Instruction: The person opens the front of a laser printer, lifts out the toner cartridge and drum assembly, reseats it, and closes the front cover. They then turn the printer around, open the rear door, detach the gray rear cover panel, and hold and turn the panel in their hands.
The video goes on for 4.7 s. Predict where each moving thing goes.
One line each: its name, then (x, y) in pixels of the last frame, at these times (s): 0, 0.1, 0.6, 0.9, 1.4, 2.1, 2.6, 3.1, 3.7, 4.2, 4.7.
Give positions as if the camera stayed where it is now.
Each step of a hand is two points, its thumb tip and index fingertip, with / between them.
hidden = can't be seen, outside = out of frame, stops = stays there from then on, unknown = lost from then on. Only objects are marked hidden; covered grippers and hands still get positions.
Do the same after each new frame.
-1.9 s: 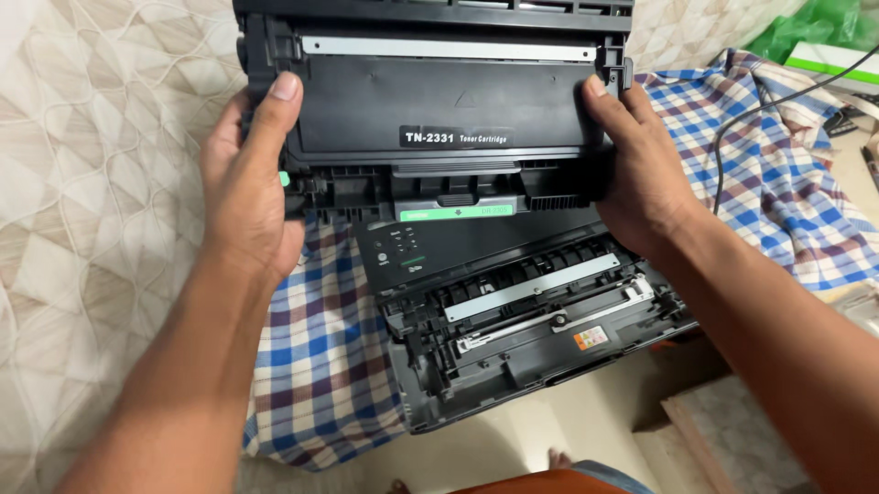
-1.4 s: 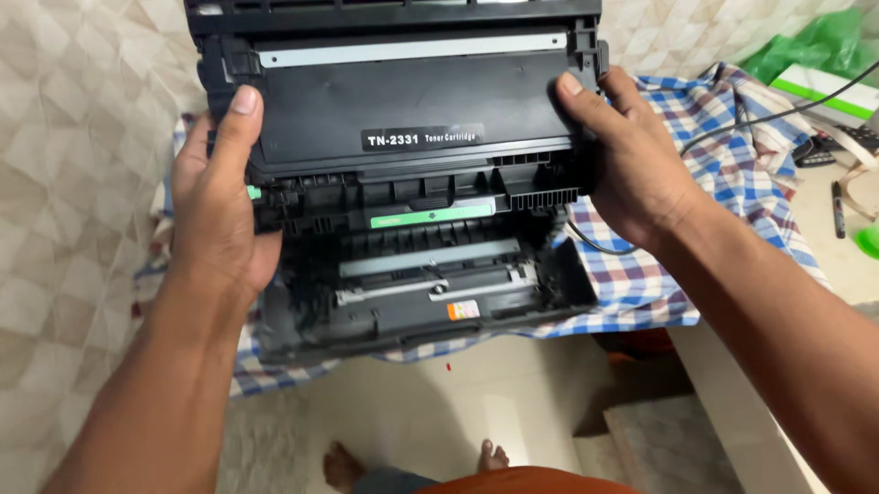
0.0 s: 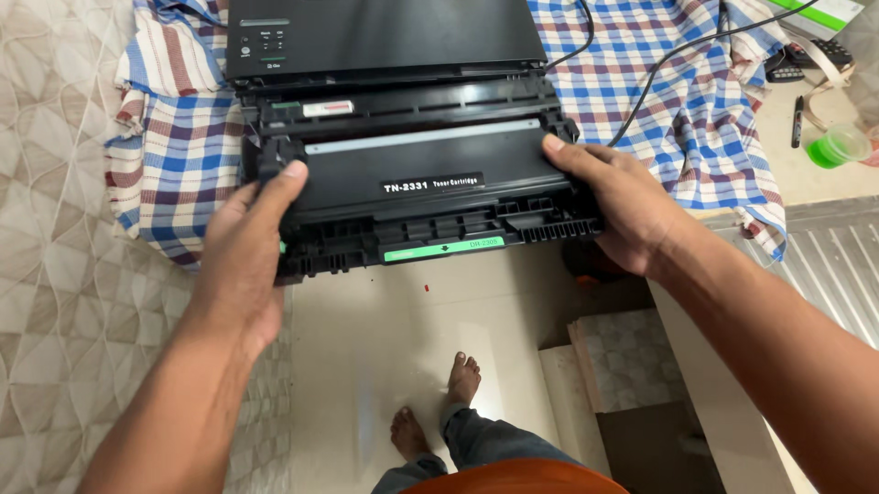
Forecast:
black toner cartridge and drum assembly: (426, 176) (425, 181) (421, 169) (425, 162) (424, 157) (431, 155) stops
left hand: (295, 168)/(318, 168) (303, 178)/(325, 181) (309, 158)/(327, 182) (313, 148)/(327, 176) (322, 145)/(331, 174) (331, 142)/(337, 167) (330, 133)/(330, 150) (328, 146)/(317, 153) (355, 205)/(338, 171) (353, 202)/(331, 186) (355, 205)/(334, 187)
right hand: (553, 137)/(534, 161) (553, 144)/(531, 171) (539, 134)/(524, 172) (535, 131)/(531, 163) (530, 125)/(534, 152) (533, 125)/(540, 157) (531, 127)/(537, 153) (540, 143)/(536, 153) (557, 164)/(551, 155) (554, 200)/(552, 167) (559, 187)/(557, 162)

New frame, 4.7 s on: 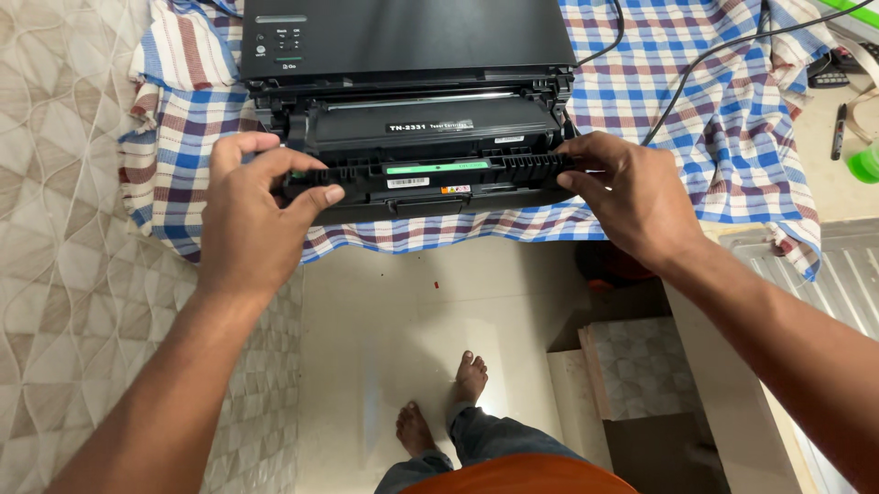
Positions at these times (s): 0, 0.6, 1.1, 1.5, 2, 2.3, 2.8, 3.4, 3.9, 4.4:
black toner cartridge and drum assembly: (430, 134) (429, 129) (424, 117) (425, 120) (422, 118) stops
left hand: (336, 192)/(314, 171) (333, 180)/(319, 157) (333, 165)/(318, 131) (340, 171)/(288, 36) (339, 166)/(227, 59) (336, 180)/(224, 63) (334, 167)/(223, 68) (338, 159)/(230, 72) (327, 142)/(232, 71) (328, 144)/(237, 74)
right hand: (565, 177)/(565, 149) (554, 162)/(553, 138) (541, 147)/(547, 116) (537, 154)/(536, 46) (533, 155)/(537, 51) (537, 167)/(549, 52) (533, 161)/(551, 57) (531, 156)/(548, 56) (525, 133)/(542, 50) (526, 137)/(545, 53)

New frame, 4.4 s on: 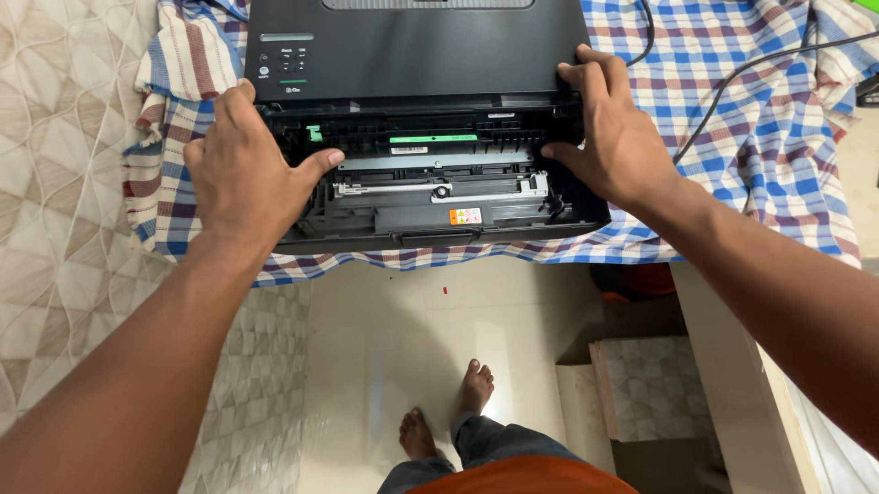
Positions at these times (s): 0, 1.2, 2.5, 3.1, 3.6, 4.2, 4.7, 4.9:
black printer front cover: (438, 220) (438, 220) (434, 228) (439, 189) (439, 171) (438, 160) (436, 149) (434, 147)
left hand: (338, 158)/(244, 87) (337, 153)/(245, 92) (310, 259)/(271, 188) (298, 186)/(281, 193) (292, 156)/(261, 123) (288, 134)/(280, 119) (286, 120)/(279, 115) (286, 116)/(279, 116)
right hand: (548, 154)/(572, 65) (537, 149)/(577, 61) (558, 211)/(601, 149) (586, 163)/(606, 138) (591, 133)/(596, 117) (589, 116)/(586, 108) (587, 103)/(583, 115) (585, 98)/(580, 116)

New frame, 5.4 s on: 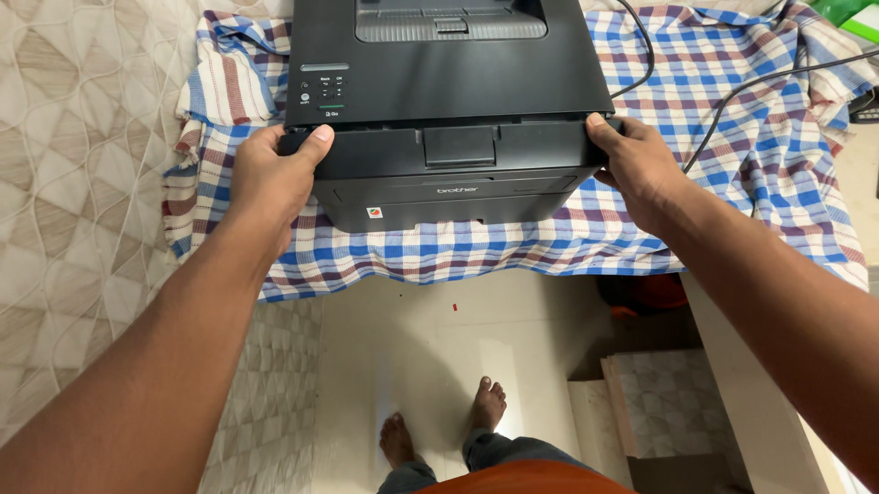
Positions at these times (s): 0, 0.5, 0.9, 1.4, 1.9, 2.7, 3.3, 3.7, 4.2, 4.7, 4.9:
black printer front cover: (457, 158) (463, 204) (466, 226) (464, 232) stops
left hand: (327, 130)/(317, 138) (328, 188)/(325, 177) (329, 231)/(317, 193) (312, 195)/(250, 139) (366, 100)/(299, 35) (378, 117)/(307, 46) (381, 126)/(311, 50) (383, 130)/(310, 49) (389, 185)/(335, 58) (376, 185)/(340, 56) (376, 182)/(336, 55)
right hand: (593, 113)/(587, 132) (613, 163)/(595, 158) (610, 204)/(599, 180) (599, 198)/(603, 176) (558, 183)/(566, 193) (557, 173)/(607, 131) (557, 175)/(610, 132) (551, 167)/(606, 142) (561, 163)/(612, 126) (549, 167)/(611, 131) (550, 167)/(610, 134)

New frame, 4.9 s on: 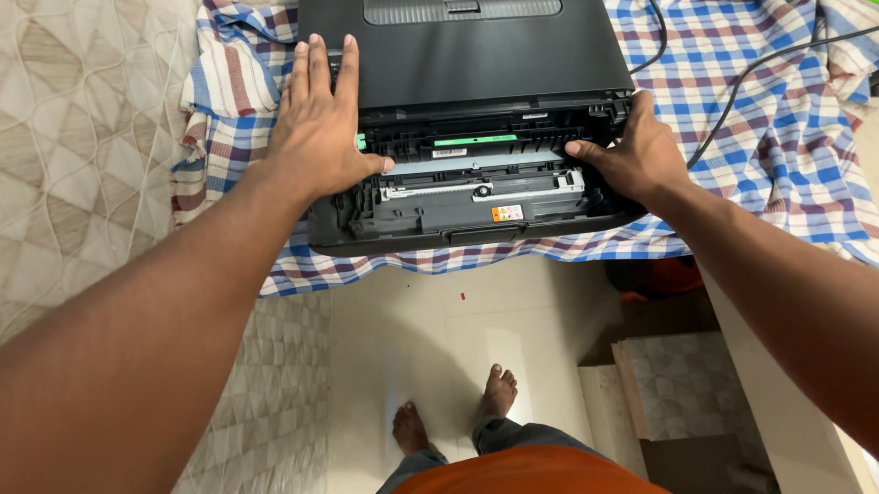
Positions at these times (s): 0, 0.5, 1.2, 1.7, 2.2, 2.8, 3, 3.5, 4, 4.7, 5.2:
black printer front cover: (481, 220) (481, 220) (482, 219) (478, 168) (464, 151) (455, 144) (455, 143) (454, 139) (453, 133) (454, 136) (459, 168)
left hand: (388, 170)/(344, 38) (385, 173)/(348, 42) (344, 242)/(307, 172) (324, 157)/(326, 158) (305, 125)/(322, 128) (299, 121)/(309, 127) (297, 121)/(299, 130) (294, 119)/(293, 129) (296, 109)/(295, 128) (300, 117)/(312, 127) (292, 163)/(290, 150)
right hand: (566, 150)/(627, 114) (569, 150)/(625, 117) (619, 214)/(638, 158) (631, 135)/(626, 133) (613, 107)/(592, 114) (602, 102)/(590, 125) (601, 99)/(591, 123) (599, 94)/(591, 120) (593, 90)/(600, 121) (590, 90)/(582, 114) (606, 136)/(592, 128)

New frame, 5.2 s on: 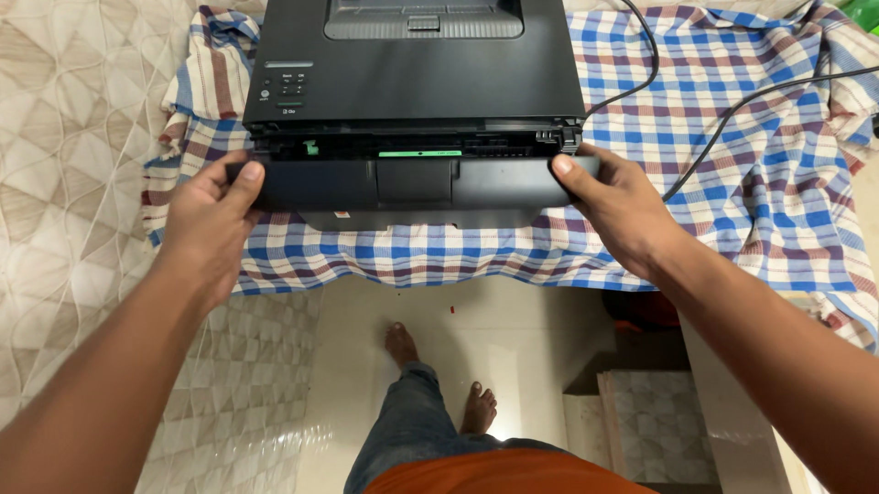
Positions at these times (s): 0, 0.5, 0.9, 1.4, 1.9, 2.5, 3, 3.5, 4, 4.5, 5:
black printer front cover: (415, 184) (419, 228) (421, 240) (418, 237) (416, 203) (418, 154) (421, 146) stops
left hand: (255, 169)/(260, 156) (257, 236)/(230, 182) (269, 260)/(249, 208) (270, 250)/(253, 216) (262, 193)/(248, 190) (270, 142)/(264, 139) (277, 136)/(270, 134) (274, 136)/(285, 152) (297, 101)/(301, 109) (366, 31)/outside (505, 82)/(518, 33)
right hand: (559, 162)/(559, 153) (559, 231)/(576, 163) (558, 262)/(586, 168) (564, 254)/(581, 177) (579, 191)/(583, 169) (578, 136)/(569, 131) (578, 135)/(574, 139) (577, 121)/(567, 140) (548, 82)/(559, 103) (529, 34)/(589, 2) (542, 46)/(597, 25)

